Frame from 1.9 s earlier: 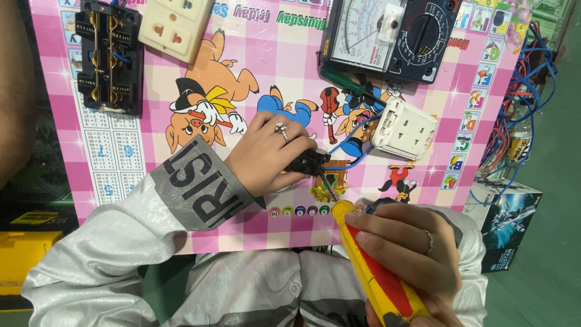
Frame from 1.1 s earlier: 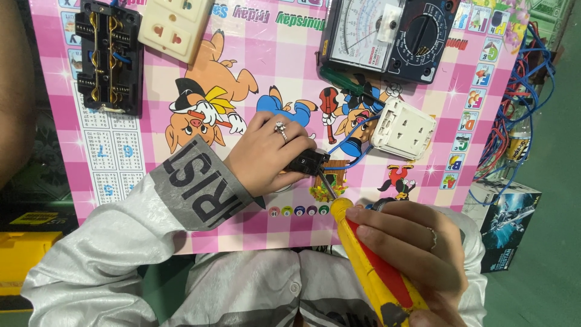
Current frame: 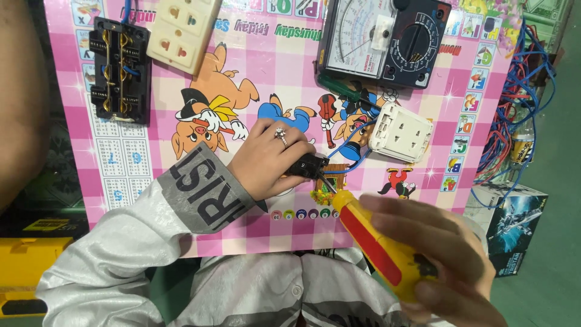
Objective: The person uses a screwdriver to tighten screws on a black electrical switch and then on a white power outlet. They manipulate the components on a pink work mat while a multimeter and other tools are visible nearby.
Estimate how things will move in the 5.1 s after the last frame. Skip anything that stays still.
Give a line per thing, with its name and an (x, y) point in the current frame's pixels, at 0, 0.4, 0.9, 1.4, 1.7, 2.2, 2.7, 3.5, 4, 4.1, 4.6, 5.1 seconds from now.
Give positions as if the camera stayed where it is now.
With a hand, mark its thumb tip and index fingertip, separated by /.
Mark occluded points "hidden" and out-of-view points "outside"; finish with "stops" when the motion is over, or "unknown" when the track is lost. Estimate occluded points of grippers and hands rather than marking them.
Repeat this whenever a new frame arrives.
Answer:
yellow and red screwdriver: (372, 236) (373, 232) (379, 234) (367, 241) (380, 234) (387, 225) (380, 237) (373, 228) (381, 236) (382, 234) (377, 238) (370, 242)
right hand: (418, 313)/(424, 283) (379, 298)/(403, 272) (382, 269)/(421, 278) (379, 303)/(414, 299) (422, 283)/(422, 237) (430, 301)/(458, 264) (373, 291)/(450, 291) (347, 253)/(424, 281) (364, 264)/(438, 289) (365, 266)/(446, 283) (369, 273)/(440, 290) (364, 298)/(408, 265)

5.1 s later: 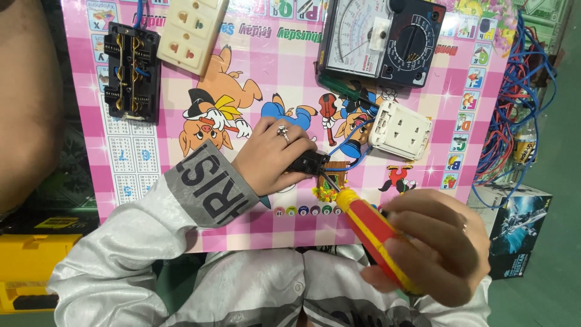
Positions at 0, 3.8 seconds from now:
yellow and red screwdriver: (369, 232) (419, 209)
left hand: (315, 171)/(312, 146) (427, 253)/(439, 193)
right hand: (363, 285)/(404, 251) (425, 197)/(415, 155)

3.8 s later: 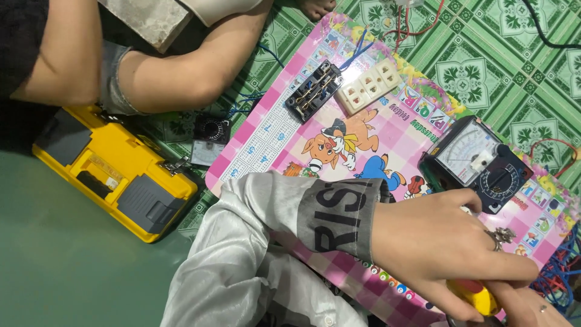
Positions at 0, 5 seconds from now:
yellow and red screwdriver: (474, 294) (456, 237)
left hand: (483, 318)/(512, 275) (439, 248)/(443, 237)

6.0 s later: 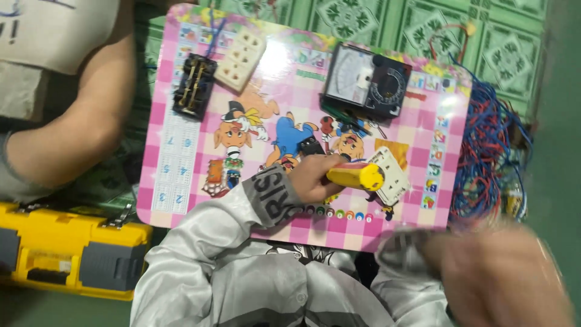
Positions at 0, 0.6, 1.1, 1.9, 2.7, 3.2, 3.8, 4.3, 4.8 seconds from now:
yellow and red screwdriver: (352, 175) (362, 179) (360, 175) (358, 172) (352, 172) (359, 179) (356, 181) (360, 176) (366, 156)
small black electrical switch: (310, 148) (311, 147) (310, 145) (310, 143) (315, 158) (319, 162) (321, 166) (321, 165) (320, 158)
left hand: (345, 182)/(348, 175) (335, 190)/(350, 169) (345, 190)/(347, 174) (343, 185)/(346, 173) (337, 180)/(330, 173) (340, 179)/(340, 170) (337, 183)/(331, 174) (338, 181)/(332, 173) (334, 171)/(328, 165)

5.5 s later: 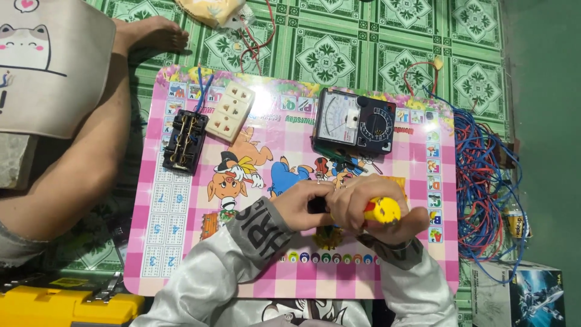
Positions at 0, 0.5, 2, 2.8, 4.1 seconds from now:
yellow and red screwdriver: (378, 210) (364, 201) (402, 198) (410, 192) (410, 197)
small black electrical switch: (318, 204) hidden (320, 207) (307, 190) (302, 192)
black power strip base with blue wires: (184, 142) (184, 142) (184, 142) (184, 142) (266, 174)
left hand: (341, 219)/(330, 214) (321, 221)/(317, 215) (334, 235)/(345, 201) (307, 200)/(301, 178) (262, 147)/(256, 128)
right hand: (429, 217)/(355, 233) (393, 200)/(339, 215) (462, 216)/(404, 191) (456, 167)/(441, 170) (452, 169)/(436, 173)

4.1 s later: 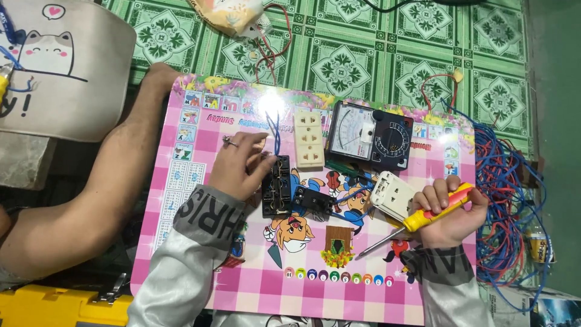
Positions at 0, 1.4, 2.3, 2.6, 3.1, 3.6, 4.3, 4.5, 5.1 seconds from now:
black power strip base with blue wires: (276, 186) (262, 216) (262, 216) (262, 216) (262, 216) (262, 216) (263, 215) (264, 215) (273, 225)
cream power strip cover: (309, 140) (295, 156) (300, 156) (295, 156) (289, 164) (200, 181) (263, 204) (264, 206) (274, 217)
left hand: (273, 158)/(268, 138) (292, 191)/(302, 164) (294, 185)/(292, 153) (291, 185)/(286, 169) (291, 198)/(280, 170) (218, 218)/(193, 180) (271, 241)/(258, 196) (273, 243)/(264, 204) (281, 252)/(278, 207)

